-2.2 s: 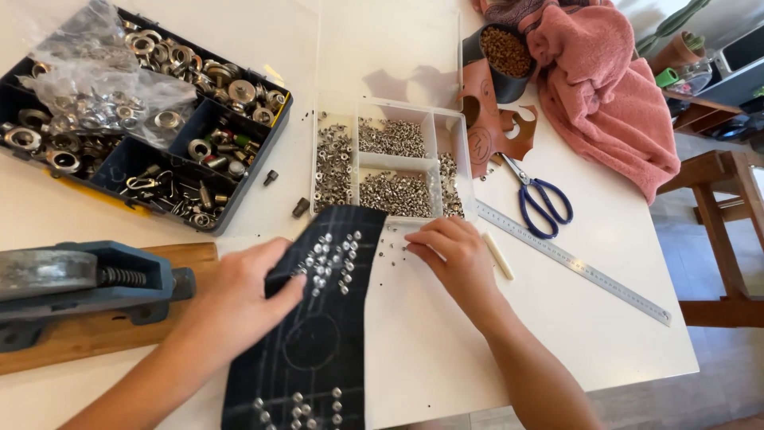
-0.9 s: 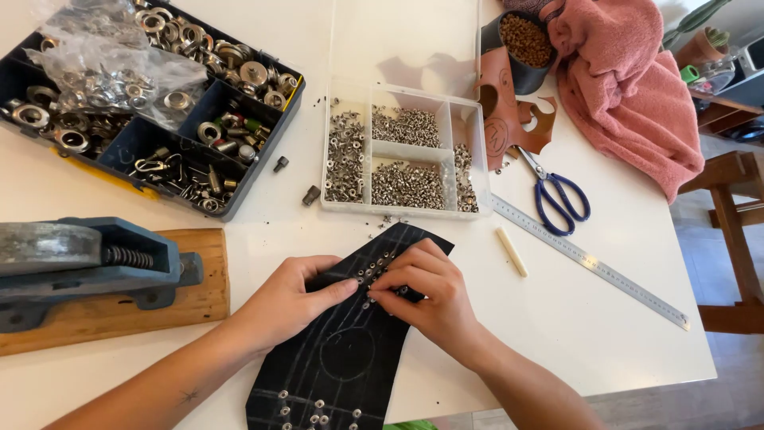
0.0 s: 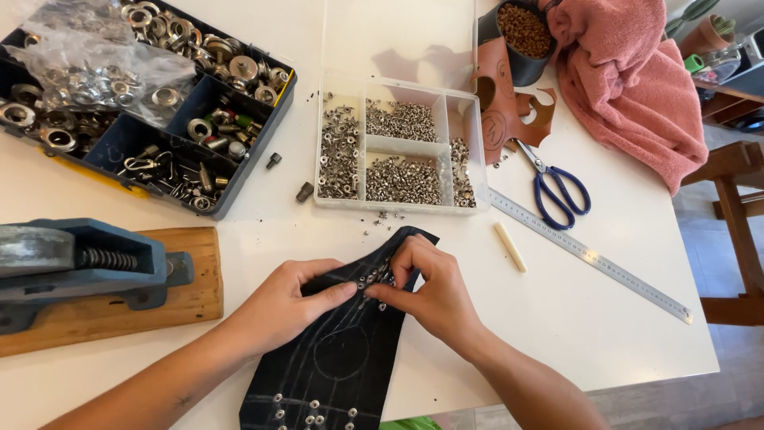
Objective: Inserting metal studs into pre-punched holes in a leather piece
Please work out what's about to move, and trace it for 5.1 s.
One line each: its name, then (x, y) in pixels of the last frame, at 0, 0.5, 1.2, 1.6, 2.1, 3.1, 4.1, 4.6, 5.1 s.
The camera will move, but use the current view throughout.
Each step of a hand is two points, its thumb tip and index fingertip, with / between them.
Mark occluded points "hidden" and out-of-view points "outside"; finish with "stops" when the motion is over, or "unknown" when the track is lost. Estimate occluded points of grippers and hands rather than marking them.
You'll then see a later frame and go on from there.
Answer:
black studded leather piece: (339, 340) (311, 303) (309, 291) (331, 304) (341, 311) (359, 327) (372, 314) (363, 317) (361, 311)
small silver stud: hidden hidden (379, 224) (409, 221) (447, 217) (375, 292) hidden hidden hidden
left hand: (352, 294)/(365, 291) (299, 246)/(302, 227) (281, 226)/(284, 207) (307, 229)/(319, 225) (328, 272)/(342, 253) (338, 283)/(354, 301) (314, 259)/(341, 267) (347, 271)/(343, 261) (323, 245)/(326, 229)
right hand: (370, 289)/(404, 286) (424, 232)/(426, 229) (387, 232)/(384, 227) (398, 233)/(401, 240) (447, 217)/(447, 214) (376, 292)/(403, 291) (457, 277)/(501, 275) (404, 277)/(402, 254) (395, 276)/(393, 274)

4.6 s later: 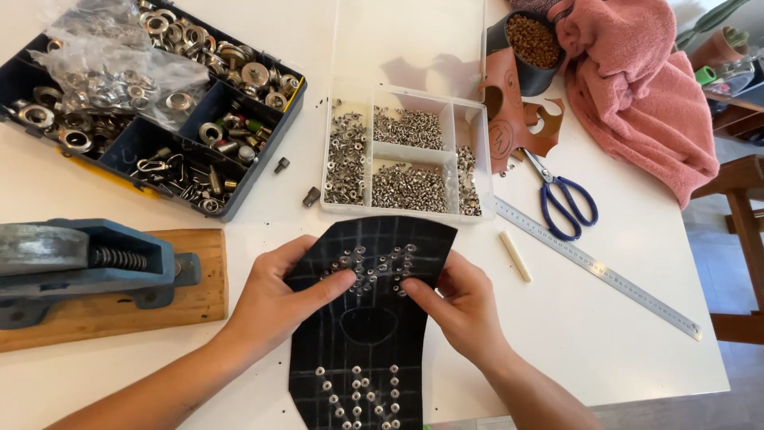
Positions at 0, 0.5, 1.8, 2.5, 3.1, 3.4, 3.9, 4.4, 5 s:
black studded leather piece: (365, 322) (363, 317) (341, 366) (334, 352) (330, 342) stops
small silver stud: hidden hidden hidden (427, 250) (407, 312) (402, 310) (404, 309) (417, 316) (407, 325)
left hand: (350, 276)/(346, 266) (328, 250)/(330, 234) (383, 427)/(399, 397) outside/(390, 373) (376, 412)/(393, 336) stops
right hand: (406, 284)/(406, 261) (398, 282)/(396, 280) (462, 324)/(455, 304) (425, 248)/(428, 247) (411, 320)/(413, 316) (409, 323)/(408, 319) (417, 339)/(408, 318) (422, 326)/(421, 316) (415, 332)/(421, 312)

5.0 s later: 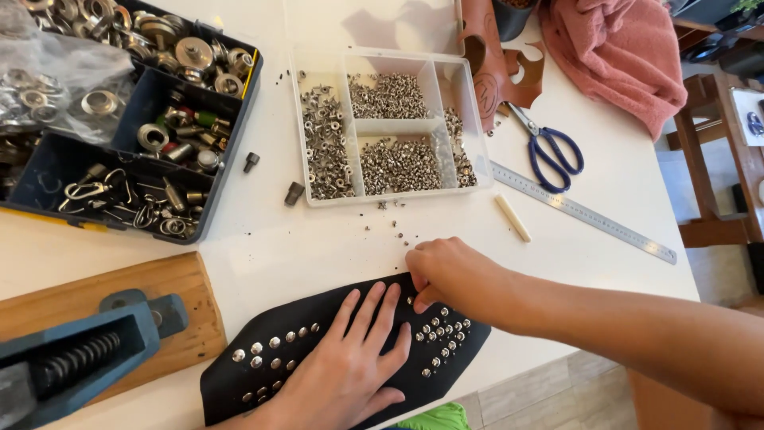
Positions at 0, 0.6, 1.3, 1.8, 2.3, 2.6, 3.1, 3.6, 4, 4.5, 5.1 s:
small silver stud: hidden (404, 242) (428, 300) (430, 303) (428, 303) (428, 300) (429, 299) (429, 302) stops
right hand: (423, 310)/(426, 289) (404, 245)/(406, 241) (432, 300)/(431, 300) (431, 300)/(430, 301) (425, 305)/(430, 301) (429, 303)/(433, 293) (433, 297)/(433, 296) (430, 298)/(432, 301) (428, 298)/(430, 301) (423, 300)/(428, 300) (427, 302)/(430, 291)

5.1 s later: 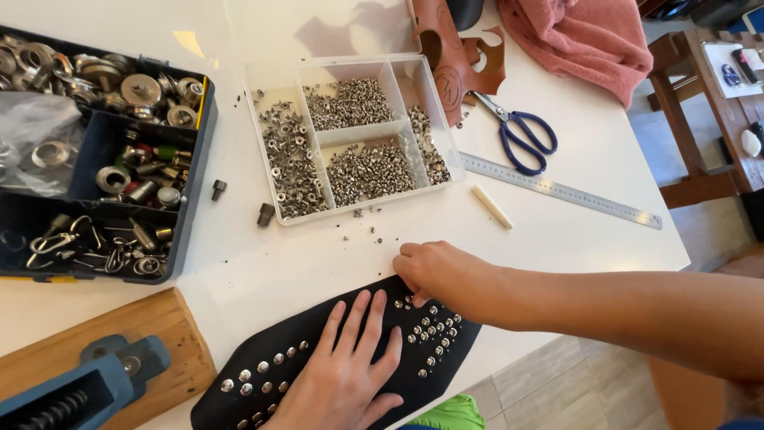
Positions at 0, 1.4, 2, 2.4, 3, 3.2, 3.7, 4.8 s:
pinch of small silver studs: hidden (367, 159) (412, 236) stops
left hand: (400, 396)/(395, 330) (396, 334)/(387, 309) (391, 345)/(396, 327) (405, 389)/(396, 330) (399, 395)/(397, 330) (400, 394)/(397, 333) (395, 395)/(396, 331) (391, 346)/(397, 327)
right hand: (418, 299)/(419, 288) (387, 163)/(377, 163) (421, 236)/(414, 234) (414, 242)/(404, 224) (436, 240)/(438, 236) (432, 245)/(430, 231) (420, 236)/(426, 234) (453, 140)/(456, 143)

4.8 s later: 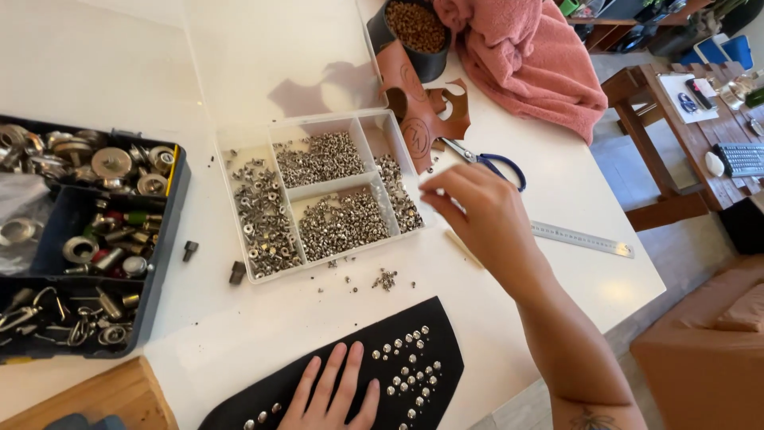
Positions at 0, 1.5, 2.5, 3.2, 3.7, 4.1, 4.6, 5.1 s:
small silver stud: hidden hidden hidden hidden hidden hidden (394, 283) (422, 328)
left hand: (370, 402)/(376, 381) outside/(377, 380) outside/(376, 383) stops
right hand: (421, 195)/(423, 198) (410, 351)/(409, 347) (407, 351)/(409, 346) (419, 345)/(412, 339) (415, 334)/(413, 322) (409, 305)/(421, 289) (397, 285)/(394, 282) (419, 325)/(425, 326)

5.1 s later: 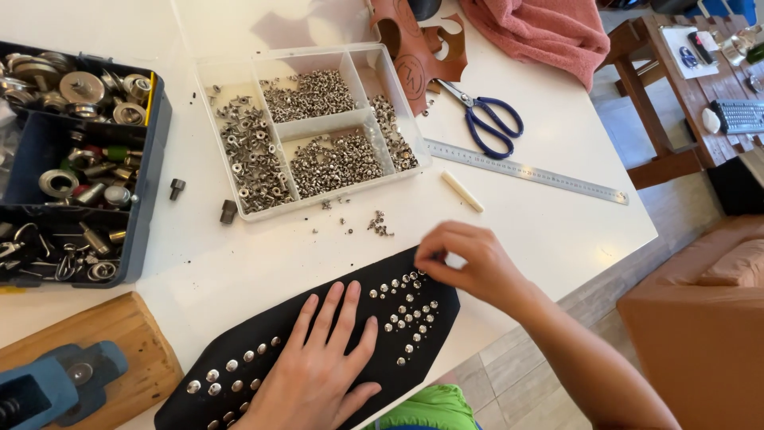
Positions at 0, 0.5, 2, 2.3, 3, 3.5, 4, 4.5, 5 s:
small silver stud: hidden hidden hidden hidden hidden hidden (391, 220) (418, 292) (418, 288)
right hand: (414, 261)/(420, 262) (427, 281)/(429, 280) (394, 233)/(390, 224) (393, 226)/(398, 225) (348, 89)/(342, 83) (392, 214)/(385, 208) (393, 216)/(397, 217) (421, 295)/(421, 288) (433, 298)/(421, 292)

